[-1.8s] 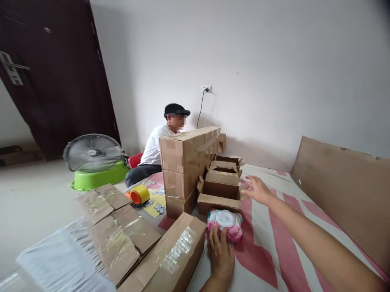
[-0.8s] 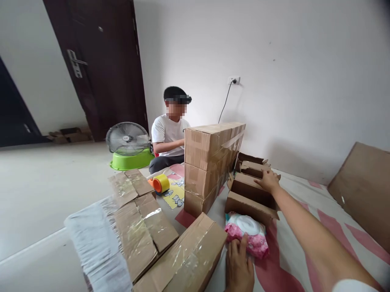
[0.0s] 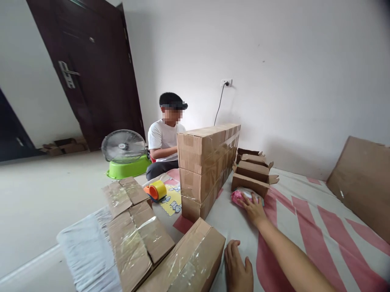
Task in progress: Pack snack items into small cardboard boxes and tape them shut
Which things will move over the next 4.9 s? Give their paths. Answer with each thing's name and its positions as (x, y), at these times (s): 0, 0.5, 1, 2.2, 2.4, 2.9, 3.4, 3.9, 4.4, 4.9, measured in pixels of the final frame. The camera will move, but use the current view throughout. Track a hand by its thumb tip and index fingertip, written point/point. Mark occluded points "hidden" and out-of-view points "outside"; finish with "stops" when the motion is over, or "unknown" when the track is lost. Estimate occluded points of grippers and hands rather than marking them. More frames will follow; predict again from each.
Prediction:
pink wet wipes pack: (247, 197) (256, 191) stops
open empty cardboard box: (251, 180) (257, 173) stops
small taped cardboard box: (186, 261) (186, 261) (186, 261) outside outside outside outside outside outside outside
small taped cardboard box: (140, 242) (140, 242) (140, 242) outside outside outside (195, 280) stops
small taped cardboard box: (125, 195) (125, 195) (125, 195) (125, 195) (125, 195) (125, 195) (128, 210) (146, 250) (160, 253) (163, 279)
left hand: (240, 262)/(239, 243) (244, 263)/(249, 259) outside/(259, 284) outside outside outside (138, 221)/(133, 200) (108, 287)/(130, 263) (134, 286)/(149, 268) outside
right hand: (248, 207)/(238, 198) (242, 227)/(243, 217) outside outside outside outside unknown

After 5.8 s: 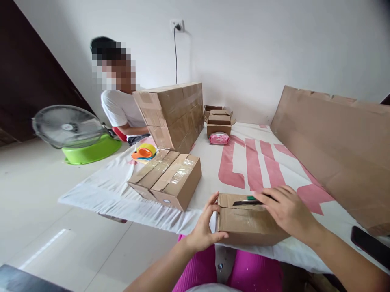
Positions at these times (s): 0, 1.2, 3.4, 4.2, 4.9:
green utility knife: (253, 200) (279, 207) (304, 232) stops
left hand: (228, 237)/(222, 213) (227, 237)/(222, 214) (203, 210)/(207, 210) (228, 261)/(235, 265) (220, 250)/(229, 252)
right hand: (268, 200)/(254, 193) (301, 206)/(279, 201) (280, 243)/(283, 244) (347, 259)/(344, 262) (384, 274)/outside

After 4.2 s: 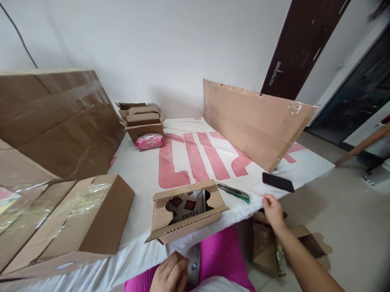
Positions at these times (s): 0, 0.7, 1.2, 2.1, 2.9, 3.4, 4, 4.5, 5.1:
small taped cardboard box: (186, 213) (186, 213) (189, 211) (187, 202) (192, 194) (153, 145) (141, 142) stops
white and brown snack packet: (188, 206) (188, 206) (188, 206) (188, 206) (183, 199) (211, 210) (207, 186) (179, 162) (142, 160)
left hand: (182, 268)/(190, 265) (166, 267)/(174, 262) (182, 239)/(190, 215) (168, 232)/(157, 212) (158, 224)/(161, 216) (138, 155)/(131, 143) (193, 197)/(190, 183) (178, 170)/(168, 161) (143, 171)/(126, 168)
right hand: (260, 197)/(261, 200) (276, 194)/(281, 192) (198, 210)/(188, 210) (205, 186)/(203, 176) (200, 182)/(199, 187) (230, 193)/(229, 193) (217, 193)/(218, 182) (190, 165)/(193, 159) (187, 185)/(189, 176)

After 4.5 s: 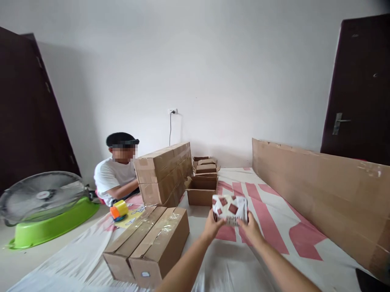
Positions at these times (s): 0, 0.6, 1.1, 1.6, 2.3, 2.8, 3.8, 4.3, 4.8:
small taped cardboard box: (161, 244) (161, 244) (161, 244) (161, 244) (202, 255) (226, 273) (225, 268) (222, 271) (224, 272)
green utility knife: (305, 288) (305, 288) (305, 288) (305, 288) (305, 288) (292, 274) (278, 277) (212, 252) (229, 256)
white and brown snack packet: (230, 209) (202, 201) (202, 197) stops
left hand: (228, 217)/(221, 207) (200, 211)/(191, 205) (205, 204)/(200, 202) (233, 241)/(224, 227) (187, 276)/(194, 239) outside/(218, 267) (199, 284)/(204, 270) (199, 286)/(204, 270) (199, 287)/(204, 271)
right hand: (239, 216)/(241, 210) (234, 241)/(236, 230) (232, 242)/(233, 234) (231, 241)/(231, 238) (230, 259)/(226, 249) (297, 280)/(299, 271) (272, 270)/(274, 267) (229, 253)/(217, 243) (247, 255)/(230, 249)

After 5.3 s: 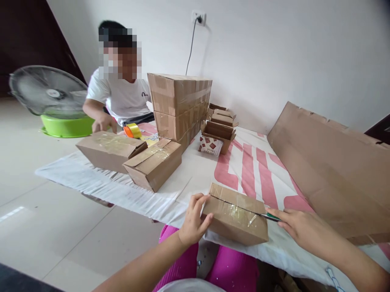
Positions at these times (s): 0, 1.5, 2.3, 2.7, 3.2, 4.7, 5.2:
small taped cardboard box: (235, 213) (238, 217) (241, 219) stops
green utility knife: (271, 217) (291, 205) (287, 230) (285, 241) stops
blue and white label strip: (333, 277) (333, 277) (333, 277) (333, 277) (333, 277) (343, 268) (235, 263)
left hand: (210, 213)/(211, 199) (204, 223)/(210, 216) (203, 210)/(202, 198) (203, 205)/(201, 197) (204, 253)/(206, 254) (223, 259)/(220, 264) (228, 275)/(224, 263)
right hand: (281, 221)/(266, 209) (291, 210)/(282, 200) unknown

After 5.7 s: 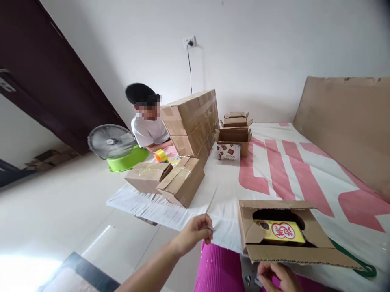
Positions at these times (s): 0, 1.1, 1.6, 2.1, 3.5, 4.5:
small taped cardboard box: (283, 233) (283, 233) (283, 233) (283, 233) (270, 228) (274, 229)
yellow snack box: (280, 231) (280, 231) (280, 231) (280, 231) (280, 231) (267, 222)
left hand: (215, 236)/(211, 232) (185, 167)/(182, 164) (177, 145)/(174, 144) (182, 142)/(182, 141) (255, 253)/(246, 222) (256, 252)/(247, 235)
right hand: (256, 273)/(255, 276) (274, 264)/(272, 266) unknown

